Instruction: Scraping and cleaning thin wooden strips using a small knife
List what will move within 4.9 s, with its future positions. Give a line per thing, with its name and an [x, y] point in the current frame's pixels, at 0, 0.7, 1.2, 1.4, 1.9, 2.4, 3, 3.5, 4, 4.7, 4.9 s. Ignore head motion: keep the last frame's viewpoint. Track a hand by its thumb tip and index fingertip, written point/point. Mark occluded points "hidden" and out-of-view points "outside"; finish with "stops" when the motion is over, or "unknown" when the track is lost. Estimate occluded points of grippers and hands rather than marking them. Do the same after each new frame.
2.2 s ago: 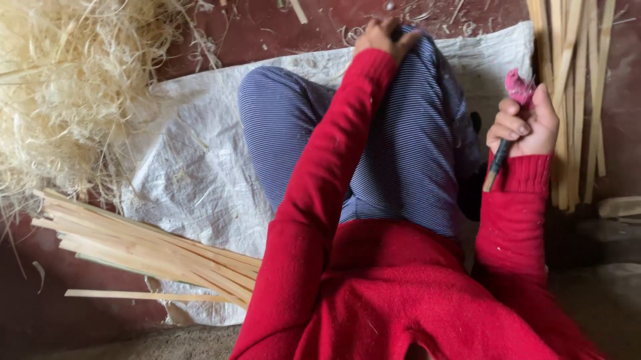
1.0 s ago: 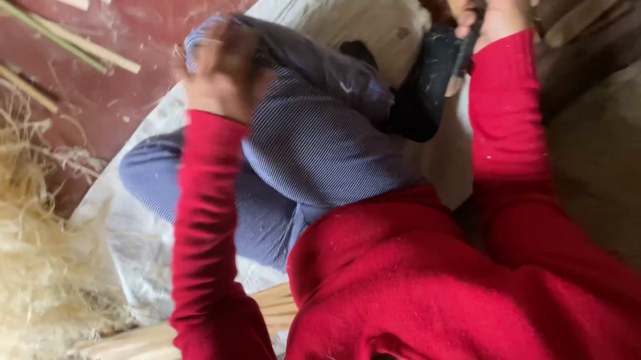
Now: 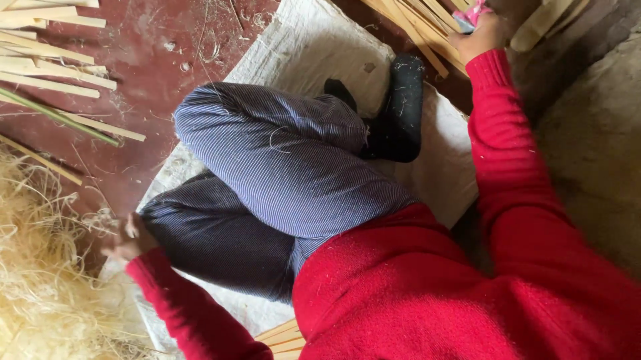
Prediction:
small dark-handled knife: [465, 25] [434, 28] [444, 18] [464, 5] [457, 12] [450, 19] outside outside outside outside [446, 9]
left hand: [124, 212]/[122, 217] [162, 199]/[149, 201] stops
right hand: [453, 33]/[457, 19] [438, 44]/[432, 1] [441, 29]/[450, 10] [462, 17]/outside [457, 11]/[471, 6] [448, 25]/[449, 11] outside [481, 1]/outside outside [447, 3]/outside [440, 21]/[447, 7]

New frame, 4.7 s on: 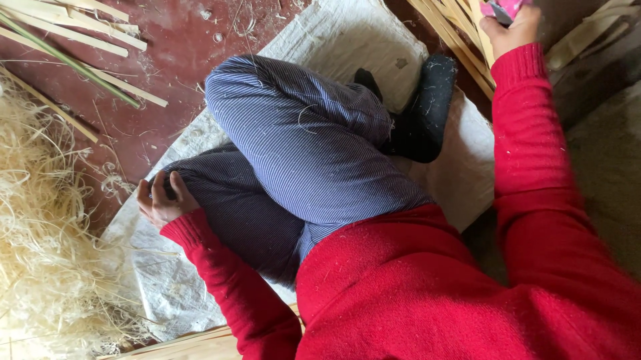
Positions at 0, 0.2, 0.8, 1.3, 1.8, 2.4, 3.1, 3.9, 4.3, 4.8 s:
small dark-handled knife: [501, 14] [478, 24] [454, 39] [495, 15] [514, 14] [503, 16] [365, 102] [488, 86] [482, 92] [367, 96]
long thin wooden strip: hidden hidden hidden hidden hidden [494, 50] [291, 69] outside outside [239, 98]
left hand: [173, 174]/[162, 173] [174, 174]/[162, 173] [174, 173]/[162, 173] [174, 174]/[163, 173] [174, 174]/[163, 172] [175, 173]/[164, 172] [192, 179]/[169, 174] [201, 191]/[170, 185] [202, 190]/[169, 185] [205, 188]/[183, 174]
right hand: [480, 19]/[492, 12] [470, 36]/[479, 23] [450, 44]/[456, 29] [475, 28]/[494, 10] [484, 27]/[508, 12] [476, 32]/[495, 6] [331, 92]/[322, 84] [472, 43]/[476, 33] [466, 52]/[468, 41] [352, 116]/[353, 121]

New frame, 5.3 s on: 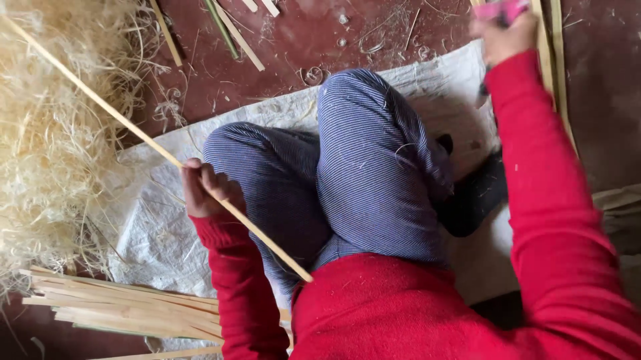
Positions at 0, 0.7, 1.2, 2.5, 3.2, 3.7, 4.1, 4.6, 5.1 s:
small dark-handled knife: [491, 70] hidden hidden [251, 146] [272, 159] [324, 163] [339, 165] [380, 156] [380, 168]
long thin wooden strip: [155, 146] [152, 117] [160, 108] [197, 63] [274, 77] [357, 81] [404, 61] [422, 93] [423, 101]
handful of curly wood shavings: hidden hidden hidden hidden hidden [281, 65] [324, 58] [280, 67] [406, 46]
left hand: [189, 168]/[198, 169] [207, 167]/[221, 152] [213, 157]/[226, 142] [232, 190]/[233, 190] [169, 96]/[165, 69] [169, 84]/[150, 83] [331, 95]/[359, 72] [291, 60]/[299, 42] [430, 75]/[437, 70]

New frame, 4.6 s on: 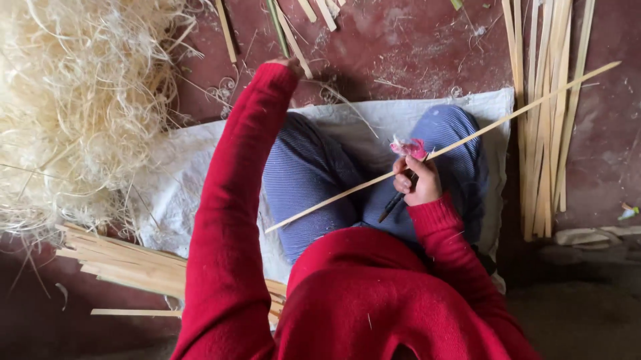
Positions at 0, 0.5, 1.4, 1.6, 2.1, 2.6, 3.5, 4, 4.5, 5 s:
small dark-handled knife: [399, 196] [395, 201] [408, 186] [403, 187] [405, 186] [404, 194] [406, 185] [403, 196] [403, 182] [392, 181]
long thin wooden strip: [446, 150] [444, 150] [421, 150] [415, 151] [423, 146] [429, 149] [421, 149] [432, 149] [421, 142] [409, 139]
bunch of pale and green scrap strips: [302, 15] [302, 15] [302, 15] [302, 15] [331, 9] [331, 22] [327, 19] outside outside [364, 41]
handful of curly wood shavings: [316, 85] [435, 85] [101, 90] hidden hidden hidden hidden hidden hidden hidden
left hand: [324, 75]/[335, 59] [450, 112]/[457, 109] [193, 89]/[175, 76] [241, 88]/[228, 91] [322, 9]/outside outside/[335, 2] [229, 97]/[230, 82] unknown
right hand: [408, 152]/[397, 163] [414, 162]/[401, 155] [427, 141]/[407, 149] [422, 140]/[409, 144] [426, 147]/[405, 156] [426, 152]/[398, 164] [427, 148]/[404, 159] [424, 155]/[402, 164] [427, 134]/[398, 147] [394, 146]/[389, 150]

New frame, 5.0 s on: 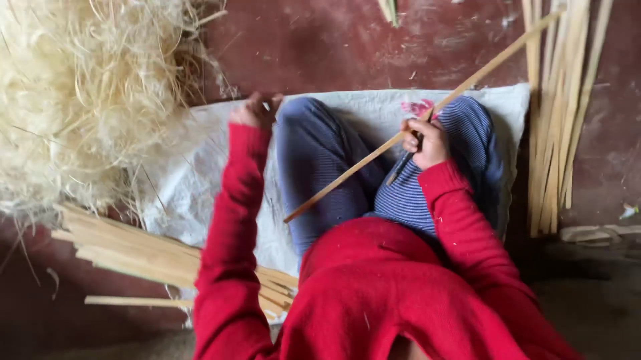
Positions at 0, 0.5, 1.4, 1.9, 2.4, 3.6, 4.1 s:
small dark-handled knife: [406, 158] [378, 179] [363, 185] [373, 164] [380, 162] [341, 133] [340, 165]
long thin wooden strip: [426, 115] [371, 146] [310, 95] [335, 76] [363, 49] [291, 60] [290, 65]
left hand: [281, 98]/[272, 102] [347, 194]/[354, 179] [294, 158]/[299, 148] [331, 122]/[336, 121] [337, 138]/[330, 148] [289, 164]/[294, 173] [298, 147]/[298, 161]
right hand: [410, 122]/[405, 127] [365, 141]/[373, 137] [343, 140]/[340, 142] [338, 132]/[334, 126] [338, 138]/[341, 139] [303, 108]/[295, 100] [293, 146]/[292, 149]

